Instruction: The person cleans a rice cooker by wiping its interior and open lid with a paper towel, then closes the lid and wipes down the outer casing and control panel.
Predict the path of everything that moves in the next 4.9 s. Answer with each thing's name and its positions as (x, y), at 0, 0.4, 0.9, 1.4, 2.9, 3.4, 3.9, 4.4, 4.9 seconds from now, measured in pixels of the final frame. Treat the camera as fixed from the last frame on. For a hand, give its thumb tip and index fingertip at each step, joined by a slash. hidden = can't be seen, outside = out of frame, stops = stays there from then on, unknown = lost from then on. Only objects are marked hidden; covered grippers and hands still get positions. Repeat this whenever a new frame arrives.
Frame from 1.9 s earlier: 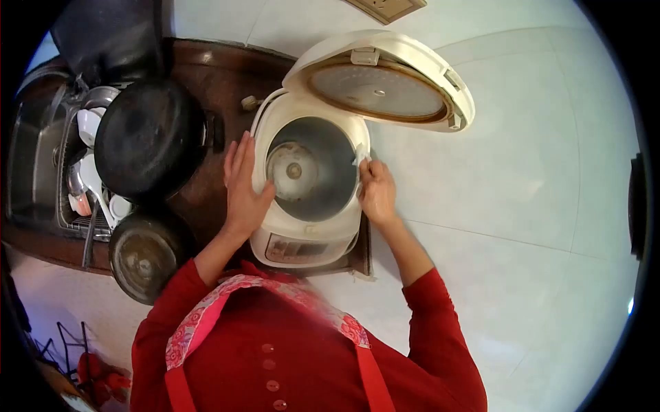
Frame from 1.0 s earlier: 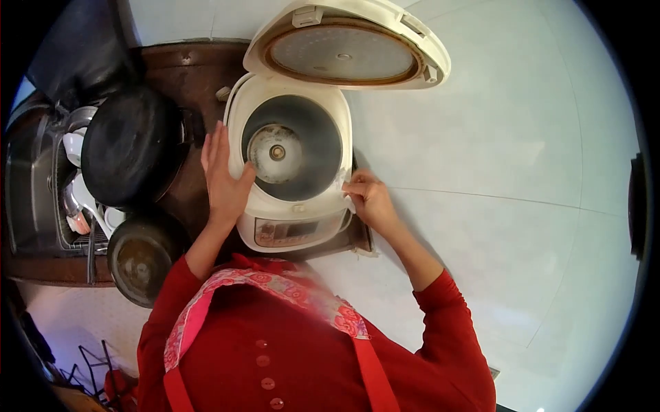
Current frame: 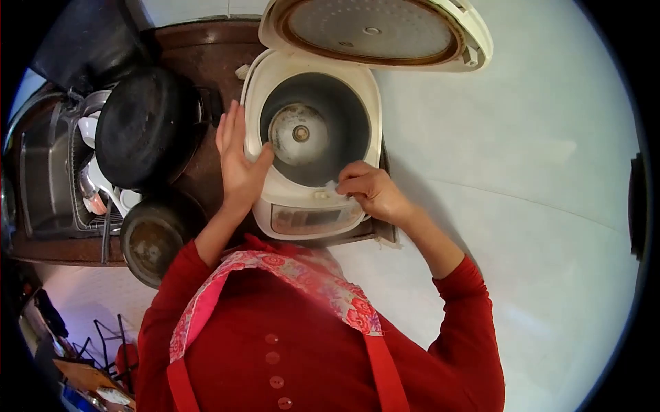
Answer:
white paper towel: (333, 190) (343, 202) (313, 184) hidden (309, 192) (296, 197) (272, 199) (322, 158) (256, 185)
left hand: (263, 146)/(243, 106) (265, 148)/(245, 107) (266, 148)/(245, 106) (253, 135)/(245, 110) (267, 176)/(240, 136) (262, 184)/(242, 151) (259, 183)/(242, 148) (271, 206)/(233, 159) (293, 222)/(241, 157)
right hand: (355, 192)/(345, 190) (356, 205)/(349, 195) (332, 184)/(328, 178) (319, 200)/(320, 192) (326, 194)/(314, 190) (306, 203)/(298, 198) (301, 216)/(296, 212) (328, 161)/(325, 148) (270, 188)/(264, 188)

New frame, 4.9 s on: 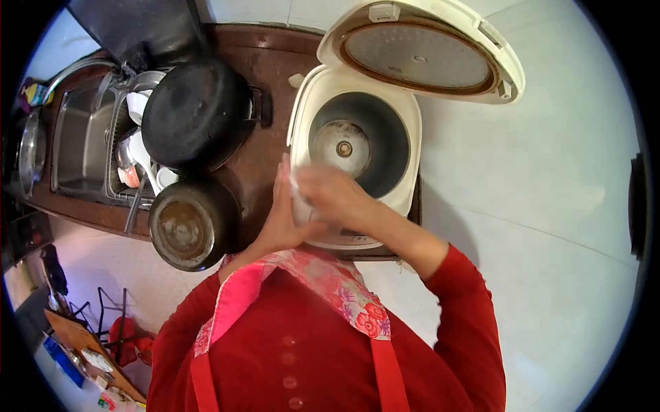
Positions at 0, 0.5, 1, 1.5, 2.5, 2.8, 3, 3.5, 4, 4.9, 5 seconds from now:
white paper towel: (296, 185) (295, 166) (289, 130) (285, 135) (278, 135) (279, 130) (289, 111) (312, 107) (318, 82) (313, 98) (315, 89)
left hand: (325, 227)/(286, 157) (324, 226)/(285, 160) (303, 181)/(288, 145) (309, 165)/(285, 129) (314, 159)/(286, 131) (312, 159)/(286, 130) (313, 157)/(286, 130) (309, 158)/(285, 128) (307, 161)/(294, 125) stops
right hand: (309, 191)/(303, 189) (307, 177)/(305, 173) (306, 138)/(299, 133) (302, 142)/(291, 138) (298, 141)/(287, 140) (299, 134)/(293, 136) (304, 114)/(294, 116) (319, 111)/(312, 100) (322, 92)/(321, 90) (320, 96)/(319, 99) (323, 87)/(321, 90)

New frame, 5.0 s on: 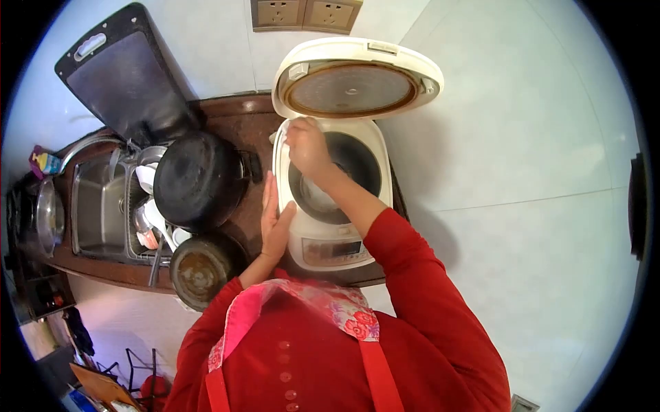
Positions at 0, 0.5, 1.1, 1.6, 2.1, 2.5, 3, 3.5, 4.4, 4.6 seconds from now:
white paper towel: (285, 142) (290, 129) (302, 128) (307, 128) (364, 146) (393, 184) (335, 209) (327, 205) (280, 136) (278, 191)
left hand: (292, 204)/(276, 177) (292, 206)/(276, 178) (291, 206)/(275, 177) (292, 205)/(277, 178) (290, 205)/(276, 179) (288, 207)/(269, 179) (318, 216)/(319, 197) (320, 229)/(327, 223) (299, 205)/(269, 171) (301, 201)/(273, 169)
right hand: (290, 139)/(290, 142) (296, 144)/(295, 141) (301, 154)/(299, 146) (303, 150)/(303, 149) (373, 156)/(371, 148) (398, 177)/(393, 175) (343, 205)/(337, 191) (328, 220)/(327, 207) (288, 143)/(287, 143) (287, 185)/(287, 184)

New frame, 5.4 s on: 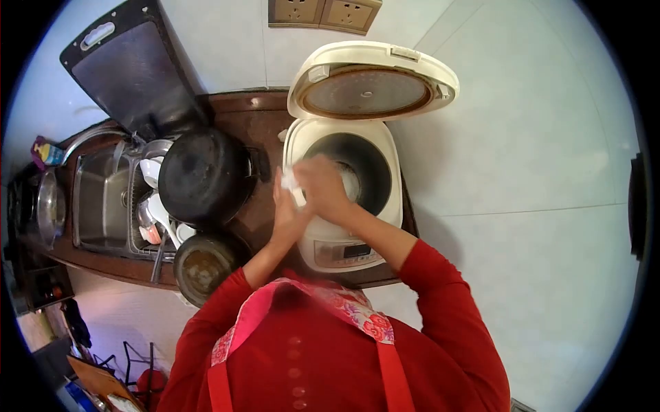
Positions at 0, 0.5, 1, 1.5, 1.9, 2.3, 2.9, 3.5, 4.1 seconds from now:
white paper towel: (290, 181) (289, 194) (317, 122) (295, 131) (317, 119) (287, 109) (287, 114) (283, 111) (294, 98)
left hand: (312, 205)/(281, 168) (311, 201)/(283, 169) (310, 202)/(279, 171) (309, 202)/(279, 170) (280, 100)/(265, 75) (290, 75)/(299, 67) (290, 71)/(298, 69) (291, 72)/(305, 71) (275, 55)/(310, 69)
right hand: (300, 185)/(297, 181) (301, 201)/(297, 197) (323, 143)/(323, 138) (298, 157)/(300, 150) (313, 127)/(316, 129) (293, 113)/(291, 108) (292, 116)/(292, 111) (293, 109)/(290, 104) (298, 107)/(297, 107)

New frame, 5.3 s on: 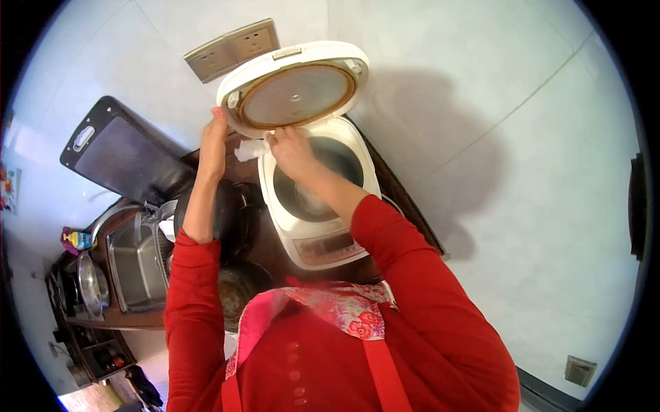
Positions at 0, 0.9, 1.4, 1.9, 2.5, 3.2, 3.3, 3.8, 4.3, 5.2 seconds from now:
white paper towel: (250, 150) hidden hidden (260, 138) (270, 137) (281, 136) (285, 134) (331, 117) (349, 128) (351, 104)
left hand: (215, 107)/(237, 107) (268, 188)/(268, 177) (245, 140)/(233, 124) (253, 112)/(249, 113) (253, 111)/(247, 112) (251, 111)/(247, 112) (251, 111)/(246, 112) (252, 111)/(247, 111) (252, 111)/(248, 111) (247, 114)/(244, 111)
right hand: (278, 148)/(275, 142) (290, 188)/(285, 180) (290, 171)/(284, 165) (285, 154)/(278, 151) (319, 134)/(316, 124) (281, 147)/(283, 144) (288, 143)/(293, 142) (328, 127)/(332, 122) (352, 124)/(353, 122) (346, 108)/(353, 107)

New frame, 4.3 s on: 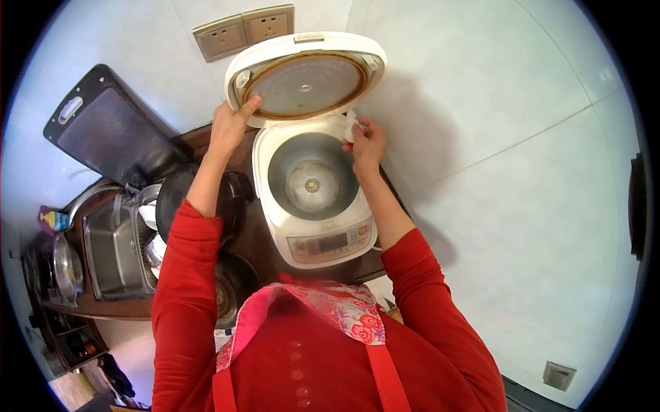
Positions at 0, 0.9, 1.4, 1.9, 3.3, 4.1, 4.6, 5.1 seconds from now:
white paper towel: (352, 127) (356, 103) (340, 109) (345, 108) (336, 109) (314, 168) (214, 348) outside
left hand: (258, 97)/(251, 97) (251, 100)/(246, 97) (253, 101)/(248, 100) (254, 100)/(249, 99) (253, 106)/(247, 106) (240, 178)/(222, 156) (211, 366)/(212, 359) outside
right hand: (355, 124)/(356, 121) (351, 107)/(358, 106) (336, 118)/(342, 108) (344, 110)/(344, 109) (336, 109)/(336, 106) (316, 173)/(312, 168) (217, 355)/(214, 348) outside

